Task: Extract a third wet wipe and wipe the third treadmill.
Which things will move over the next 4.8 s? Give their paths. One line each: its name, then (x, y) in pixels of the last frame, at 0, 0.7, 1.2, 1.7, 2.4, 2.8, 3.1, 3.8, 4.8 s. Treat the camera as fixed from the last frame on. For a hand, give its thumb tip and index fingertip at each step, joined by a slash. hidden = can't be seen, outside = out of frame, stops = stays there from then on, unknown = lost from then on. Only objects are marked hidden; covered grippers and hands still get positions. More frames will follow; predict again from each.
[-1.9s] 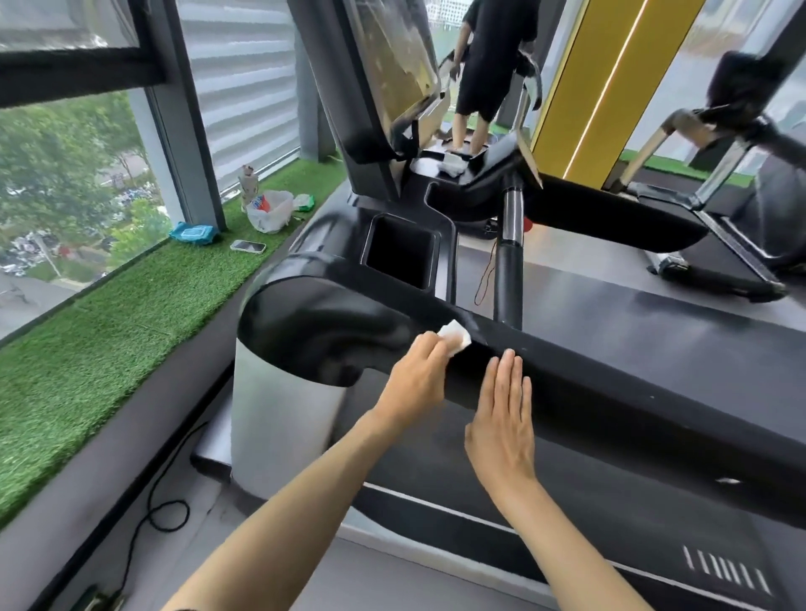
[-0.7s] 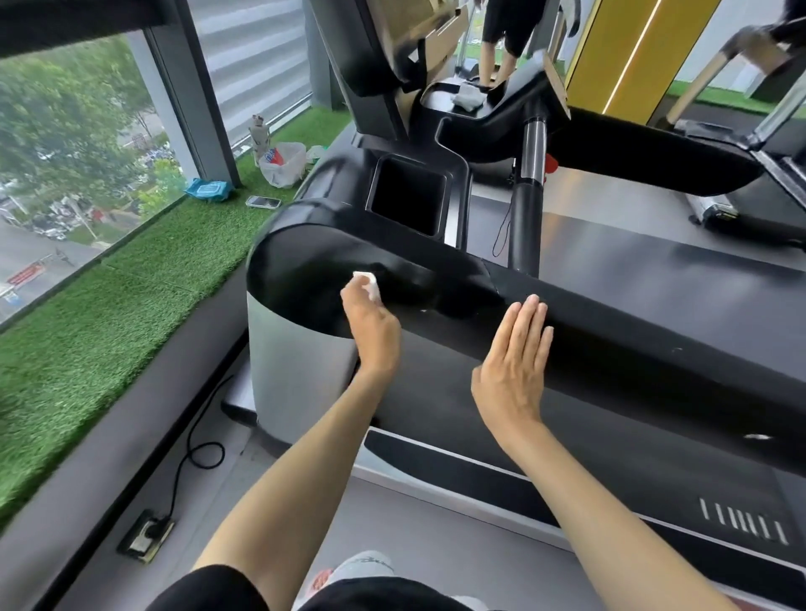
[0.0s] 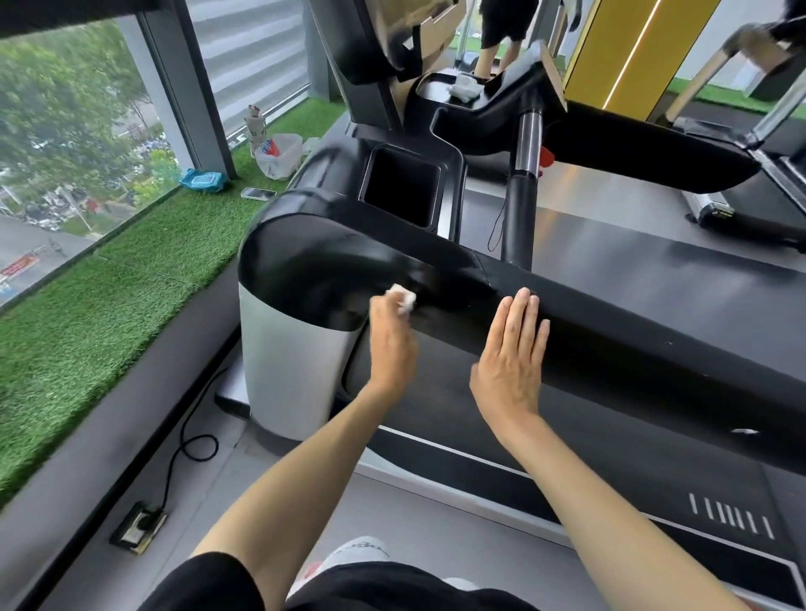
white wet wipe: (402, 299) (455, 314) (451, 316) (446, 334) (416, 325) (417, 323) (476, 348) (453, 285) (518, 301)
left hand: (397, 317)/(412, 305) (446, 341)/(456, 322) (437, 340)/(446, 323) (443, 343)/(448, 339) (411, 323)/(421, 329) (414, 321)/(421, 325) (468, 358)/(482, 352) (450, 314)/(451, 295) (504, 340)/(517, 305)
right hand: (498, 357)/(516, 297) (503, 354)/(515, 296) (501, 350)/(515, 294) (509, 351)/(513, 296) (538, 363)/(561, 313) (534, 372)/(560, 316) (546, 357)/(560, 314) (535, 366)/(558, 315) (580, 376)/(636, 321)

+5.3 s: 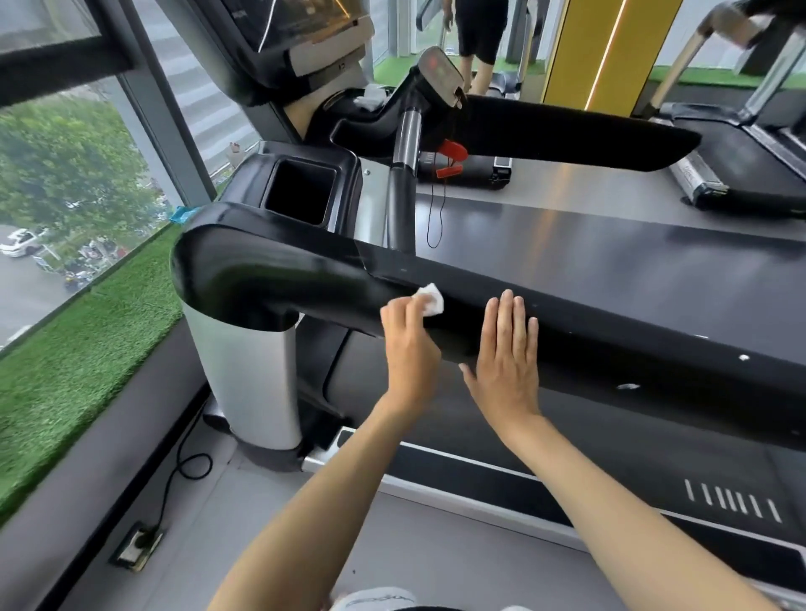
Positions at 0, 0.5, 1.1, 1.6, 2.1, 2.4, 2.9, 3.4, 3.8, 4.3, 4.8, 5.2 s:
white wet wipe: (429, 300) (412, 316) (431, 344) (420, 333) (376, 313) (454, 354) (457, 354) (474, 360) (394, 326) (319, 333) (391, 313) (477, 364)
left hand: (415, 330)/(428, 303) (397, 352)/(410, 320) (418, 366)/(434, 348) (407, 358)/(417, 338) (375, 340)/(378, 318) (433, 376)/(449, 358) (435, 369)/(449, 351) (453, 392)/(470, 362) (394, 363)/(401, 337) (313, 328)/(321, 336) (385, 352)/(393, 322) (469, 386)/(482, 372)
right hand: (470, 362)/(502, 297) (476, 362)/(500, 296) (484, 360)/(500, 296) (483, 358)/(499, 295) (474, 362)/(499, 296) (488, 358)/(500, 296) (486, 357)/(502, 295) (496, 362)/(502, 299) (490, 369)/(497, 300) (512, 371)/(500, 306) (501, 373)/(499, 307) (520, 363)/(500, 307)

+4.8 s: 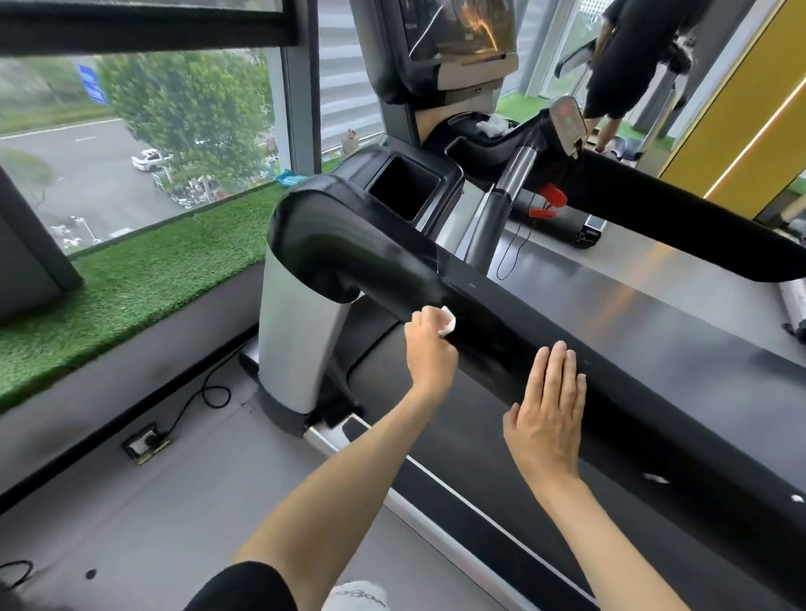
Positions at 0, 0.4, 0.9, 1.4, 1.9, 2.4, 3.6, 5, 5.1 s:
white wet wipe: (446, 320) (509, 397) (451, 353) (478, 415) (574, 437) (558, 423) (540, 341) (558, 382) (624, 431)
left hand: (428, 353)/(445, 329) (493, 415)/(512, 406) (451, 349)/(453, 364) (475, 431)/(480, 417) (571, 449)/(580, 458) (555, 429)/(568, 437) (539, 359)/(550, 350) (547, 404)/(556, 391) (611, 451)/(633, 440)
right hand: (529, 414)/(551, 351) (552, 411)/(552, 351) (604, 465)/(606, 398) (618, 462)/(622, 404) (623, 462)/(644, 406) (620, 456)/(643, 407) (608, 460)/(644, 406) (662, 506)/(719, 453) (663, 504)/(723, 454)

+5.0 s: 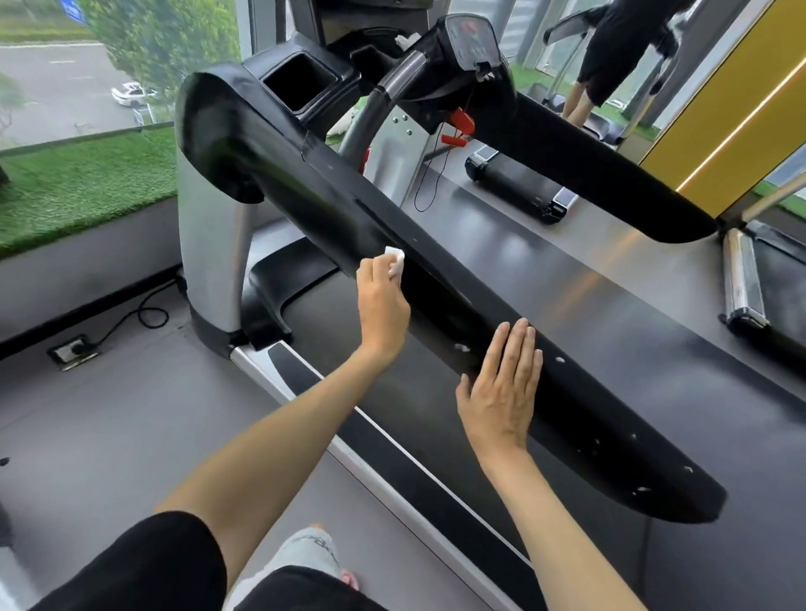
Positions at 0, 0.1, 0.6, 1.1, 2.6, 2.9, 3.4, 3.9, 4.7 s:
white wet wipe: (395, 262) (441, 305) (409, 308) (419, 324) (481, 360) (434, 336) (480, 352) (503, 367) (438, 388)
left hand: (385, 282)/(393, 270) (431, 324)/(444, 311) (398, 334)/(414, 321) (411, 349)/(421, 331) (477, 356)/(487, 367) (428, 342)/(441, 345) (475, 349)/(484, 362) (494, 374)/(505, 375) (438, 395)/(435, 371)
right hand: (473, 378)/(513, 325) (474, 377)/(515, 326) (471, 391)/(512, 327) (466, 395)/(510, 326) (540, 424)/(562, 369) (535, 426)/(559, 369) (536, 426)/(561, 369) (536, 422)/(561, 369) (485, 436)/(489, 393)

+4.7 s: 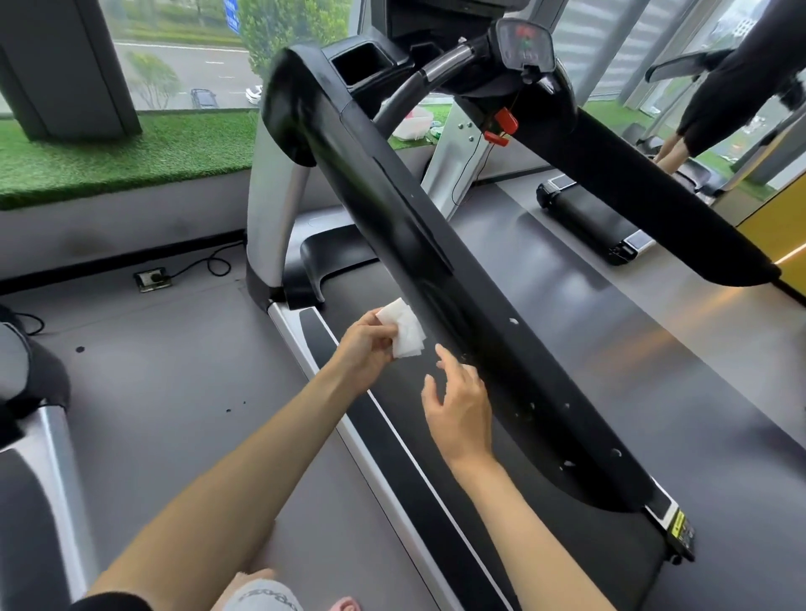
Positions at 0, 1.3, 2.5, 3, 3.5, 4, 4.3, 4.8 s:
white wet wipe: (402, 329) (402, 380) (378, 395) (380, 390) (375, 390) (385, 338) (409, 267) (420, 259)
left hand: (400, 336)/(402, 313) (397, 371)/(399, 375) (377, 404)/(379, 402) (364, 396)/(367, 388) (358, 372)/(376, 357) (381, 338)/(378, 329) (407, 264)/(411, 273) (412, 263)/(417, 265)
right hand: (430, 378)/(443, 341) (397, 379)/(404, 382) (387, 385)/(378, 384) (394, 396)/(389, 381) (389, 397)/(395, 384) (439, 381)/(438, 370) (499, 409)/(508, 360) (513, 418)/(551, 363)

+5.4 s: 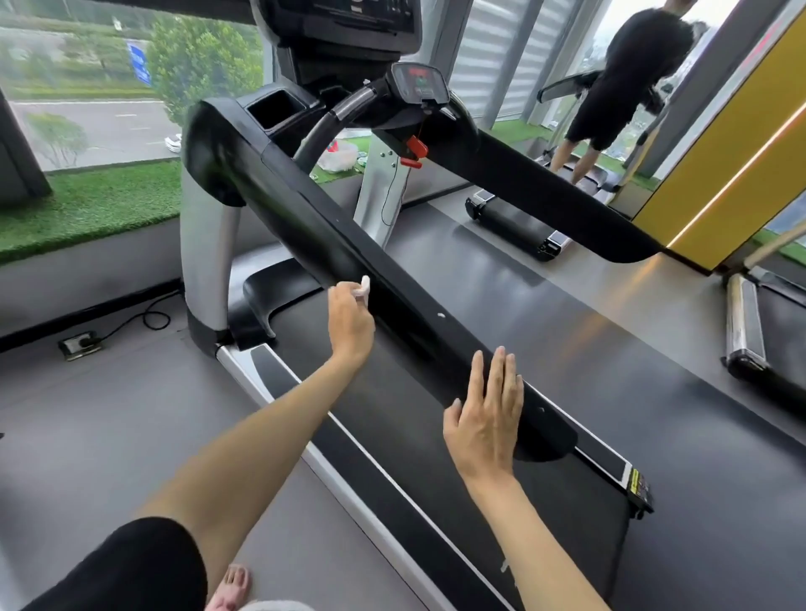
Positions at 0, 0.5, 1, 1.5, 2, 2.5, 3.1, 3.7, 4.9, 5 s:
white wet wipe: (363, 289) (373, 315) (389, 355) (388, 371) (401, 379) (411, 355) (438, 352) (502, 394) (496, 446) (472, 436)
left hand: (361, 290)/(363, 296) (365, 326)/(371, 320) (381, 364)/(389, 361) (378, 373)/(383, 368) (393, 378)/(399, 377) (408, 360)/(412, 360) (425, 372)/(435, 357) (487, 404)/(496, 394) (475, 454)/(488, 452) (451, 447)/(460, 443)
right hand: (463, 408)/(486, 357) (467, 417)/(494, 366) (467, 420)/(494, 365) (466, 419)/(494, 366) (473, 423)/(494, 368) (506, 460)/(549, 413) (538, 483)/(553, 415) (536, 473)/(551, 416) (541, 482)/(547, 416) (541, 482)/(548, 417)

